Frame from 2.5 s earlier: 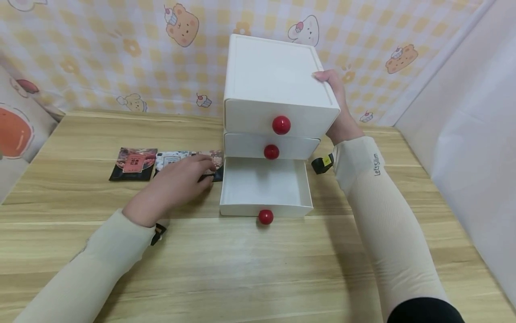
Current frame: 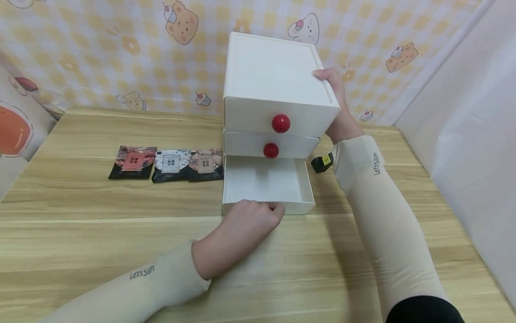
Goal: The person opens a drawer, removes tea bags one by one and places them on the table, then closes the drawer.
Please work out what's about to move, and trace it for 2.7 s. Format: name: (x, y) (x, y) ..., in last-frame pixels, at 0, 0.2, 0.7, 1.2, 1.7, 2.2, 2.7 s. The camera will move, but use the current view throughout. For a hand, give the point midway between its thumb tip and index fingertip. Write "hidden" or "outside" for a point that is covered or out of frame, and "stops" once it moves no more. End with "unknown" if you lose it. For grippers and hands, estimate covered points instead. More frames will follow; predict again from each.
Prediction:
white drawer with red knob: (268, 189) (268, 186) (267, 177) (267, 170) (271, 167) stops
left hand: (263, 215) (264, 212) (264, 198) (266, 188) (264, 176) (263, 171) (263, 170)

